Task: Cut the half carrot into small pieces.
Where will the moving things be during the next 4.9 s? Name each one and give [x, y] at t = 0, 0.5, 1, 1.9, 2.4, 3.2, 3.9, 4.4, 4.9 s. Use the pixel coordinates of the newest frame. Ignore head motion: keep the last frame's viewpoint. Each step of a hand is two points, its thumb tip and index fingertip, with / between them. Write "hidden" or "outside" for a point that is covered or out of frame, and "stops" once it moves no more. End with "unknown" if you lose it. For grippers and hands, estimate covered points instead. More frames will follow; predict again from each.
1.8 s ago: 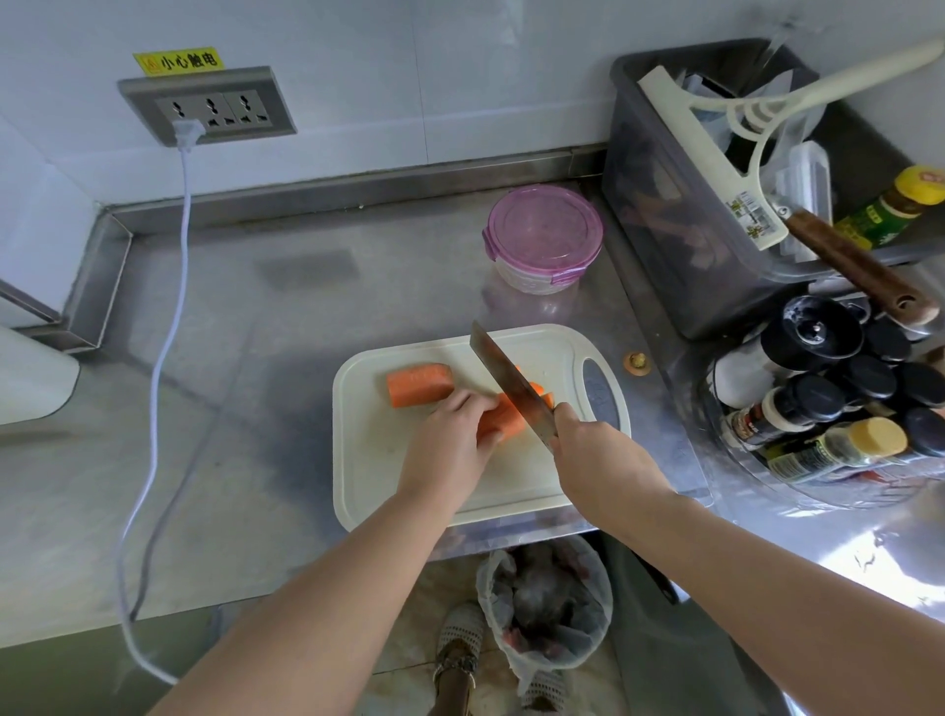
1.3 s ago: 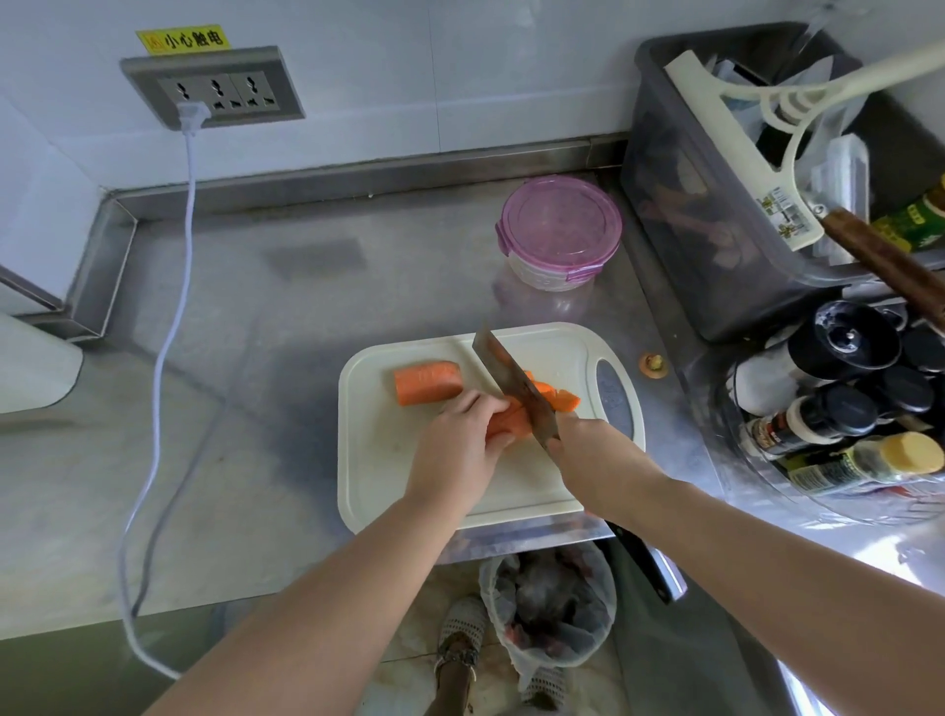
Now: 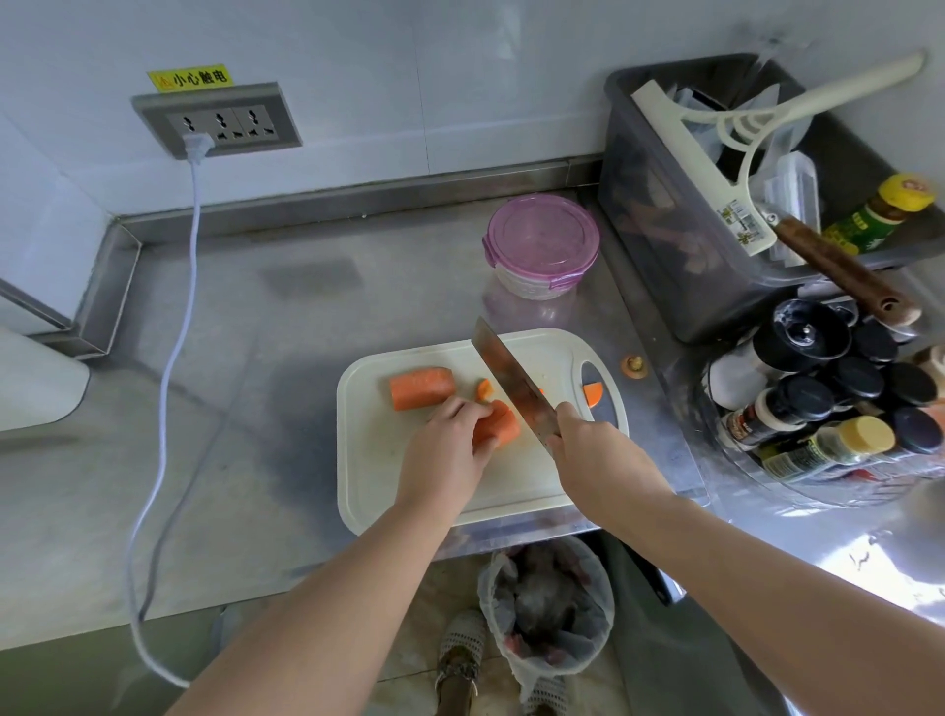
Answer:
kitchen knife with black handle: [533, 406] [513, 428] [551, 409] [529, 415] [514, 408] [532, 402] [523, 409] [537, 398] [526, 406]
half carrot: [495, 425] [457, 437] [494, 421] stops
left hand: [493, 431]/[491, 403] [458, 444]/[454, 418] [492, 429]/[486, 402] [493, 427]/[490, 403] [492, 426]/[489, 403] [497, 423]/[494, 399] [499, 421]/[496, 399] [499, 424]/[495, 397] [493, 426]/[493, 401]
right hand: [576, 451]/[565, 416] [545, 446]/[543, 440] [588, 461]/[576, 437] [576, 473]/[558, 426] [534, 434]/[539, 434] [558, 433]/[561, 412] [545, 431]/[548, 435] [547, 415]/[556, 420] [554, 434]/[556, 408]

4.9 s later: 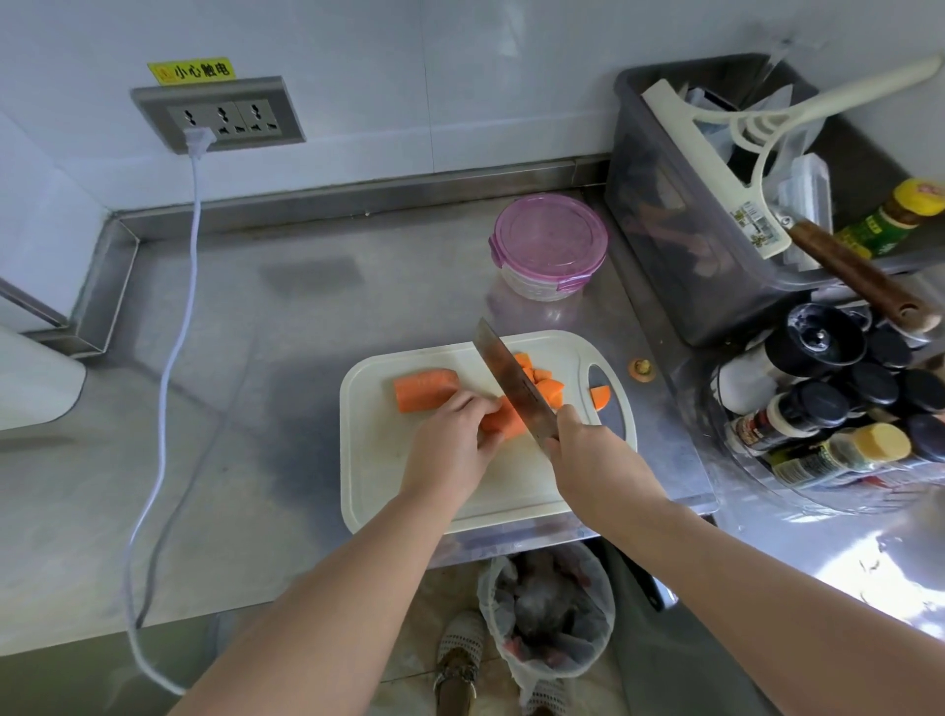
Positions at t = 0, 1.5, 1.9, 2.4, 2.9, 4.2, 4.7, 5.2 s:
right hand: [562, 438]/[564, 411] [558, 417]/[563, 421] [561, 432]/[560, 429] [556, 436]/[558, 436] [542, 432]/[552, 426] [543, 441]/[544, 431] [551, 426]/[562, 425] [548, 443]/[549, 440]

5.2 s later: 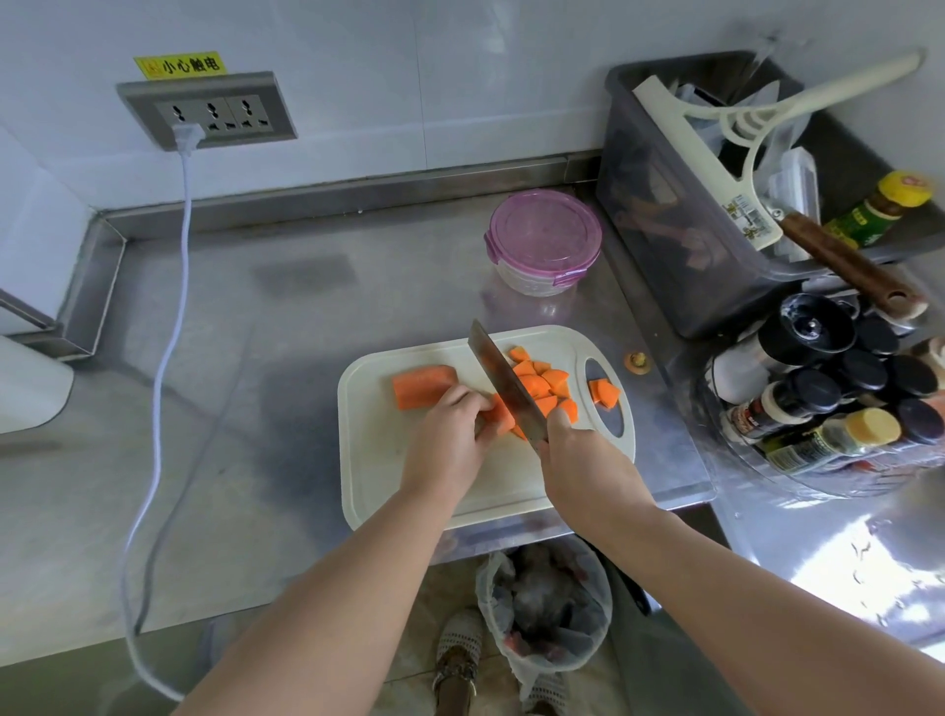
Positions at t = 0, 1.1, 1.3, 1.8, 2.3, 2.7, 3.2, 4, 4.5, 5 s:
right hand: [549, 435]/[549, 433] [542, 425]/[553, 422] [557, 433]/[557, 408] [542, 444]/[541, 444] [542, 460]/[540, 417] [550, 431]/[560, 419] [543, 460]/[547, 423] [538, 449]/[540, 447] [555, 458]/[560, 429] [540, 450]/[538, 445]

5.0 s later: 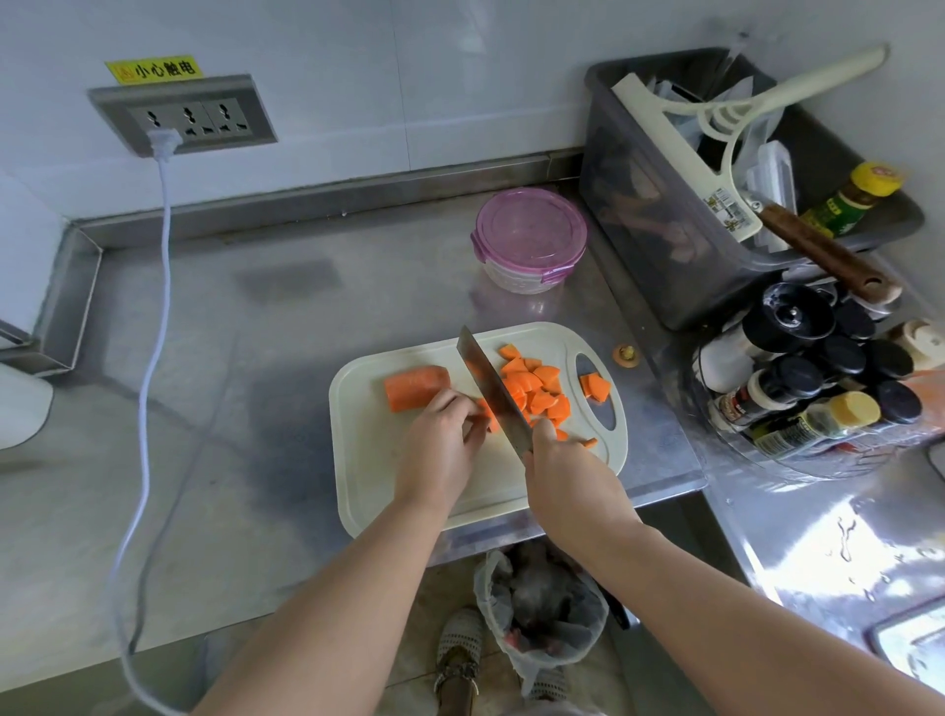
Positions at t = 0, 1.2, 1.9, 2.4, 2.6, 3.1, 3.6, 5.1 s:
kitchen knife with black handle: [509, 415] [514, 412] [503, 414] [500, 413] [500, 413] [495, 414] [496, 415] [577, 415]
left hand: [480, 421]/[483, 421] [484, 419]/[480, 419] [479, 417]/[480, 418] [480, 416]/[479, 419] [480, 416]/[478, 417] [478, 417]/[478, 419] [478, 417]/[479, 419] [527, 404]/[538, 394]
right hand: [535, 447]/[533, 441] [528, 433]/[542, 418] [532, 462]/[533, 418] [525, 441]/[523, 441] [525, 443]/[520, 441] [530, 460]/[523, 423] [522, 444]/[522, 436] [669, 467]/[636, 421]

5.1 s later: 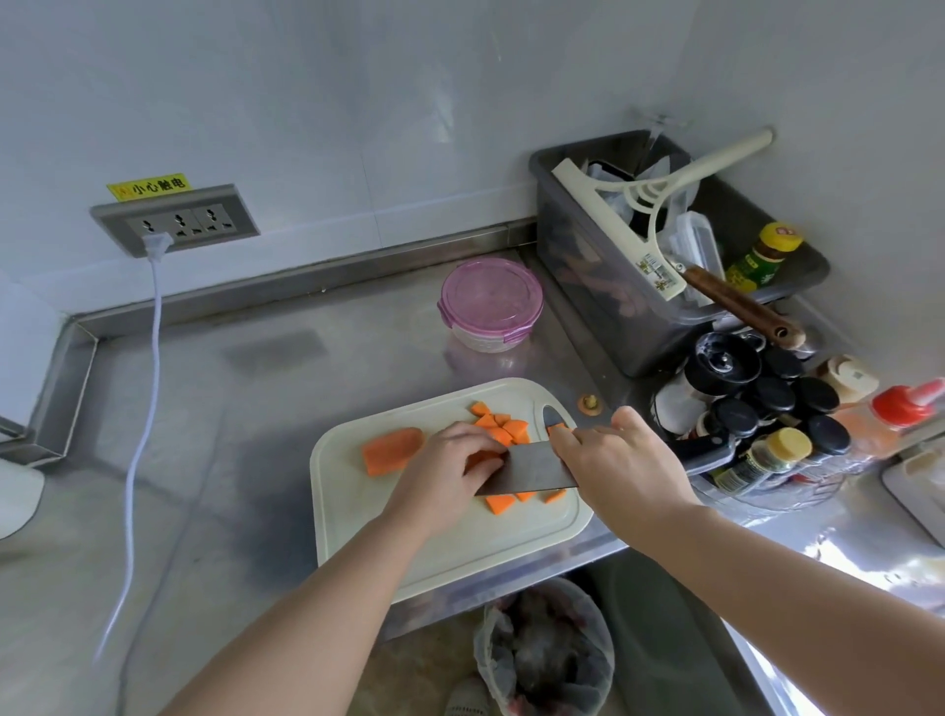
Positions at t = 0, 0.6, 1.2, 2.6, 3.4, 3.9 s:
kitchen knife with black handle: [540, 466] [600, 417] [616, 392] [588, 394] [508, 425] [530, 420]
small carrot chunk: hidden [565, 437] hidden [535, 436] [440, 523] [451, 510]
left hand: [494, 459]/[504, 448] [463, 435]/[468, 429] [562, 434]/[559, 407] [546, 439]/[552, 429] [443, 525]/[447, 497] [451, 506]/[452, 487]
right hand: [630, 511]/[593, 468] [647, 429]/[637, 409] [633, 419]/[645, 408] [602, 424]/[610, 415] [520, 458]/[535, 475] [548, 453]/[560, 470]

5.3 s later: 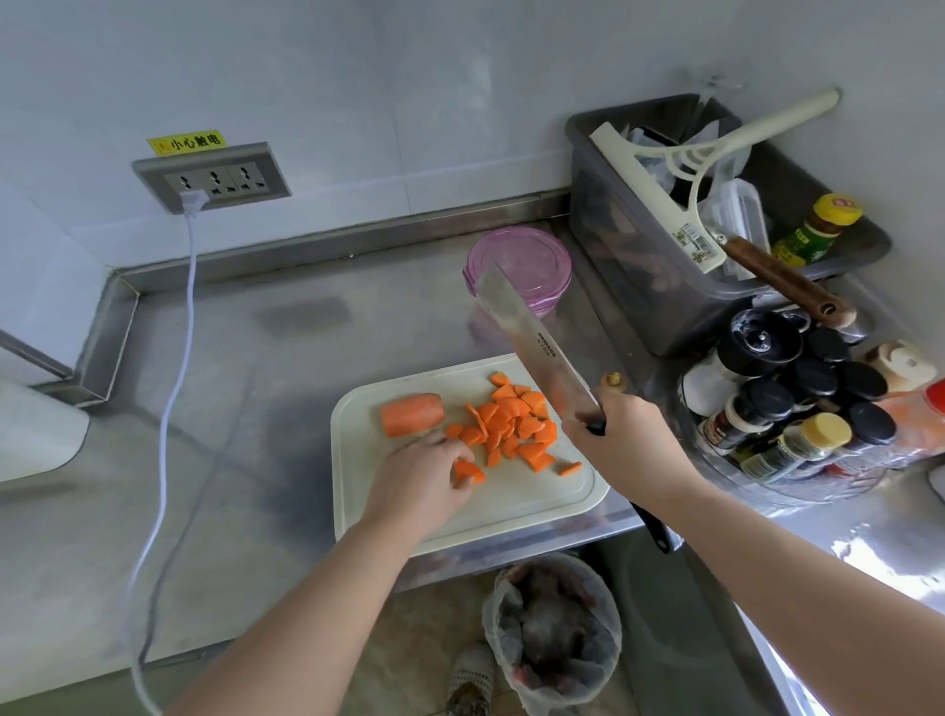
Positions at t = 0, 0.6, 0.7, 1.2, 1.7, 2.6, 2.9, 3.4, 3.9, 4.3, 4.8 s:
kitchen knife with black handle: [558, 378] [580, 377] [590, 375] [594, 379] [593, 375] [576, 385] [599, 373] [606, 372] [591, 376] [551, 393] [504, 427]
small carrot chunk: [468, 471] hidden hidden hidden [465, 472] [465, 472] [465, 472] [458, 466] [452, 460] [446, 456] [435, 485]
small carrot chunk: hidden hidden hidden hidden hidden [553, 426] [542, 434] [524, 447] [494, 462] [472, 473] [472, 473]
left hand: [476, 469]/[474, 450] [533, 476]/[543, 454] [532, 479]/[532, 451] [538, 440]/[532, 422] [551, 441]/[535, 424] [512, 482]/[520, 452] [557, 423]/[554, 400] [533, 459]/[537, 432] [518, 477]/[526, 461] [451, 458]/[452, 436] [440, 492]/[432, 457]
right hand: [574, 412]/[587, 428] [591, 411]/[610, 435] [603, 410]/[624, 433] [610, 415]/[632, 438] [610, 412]/[623, 431] [589, 418]/[602, 439] [612, 407]/[631, 434] [619, 407]/[641, 430] [603, 412]/[620, 432] [568, 427]/[581, 442] [526, 462]/[541, 477]

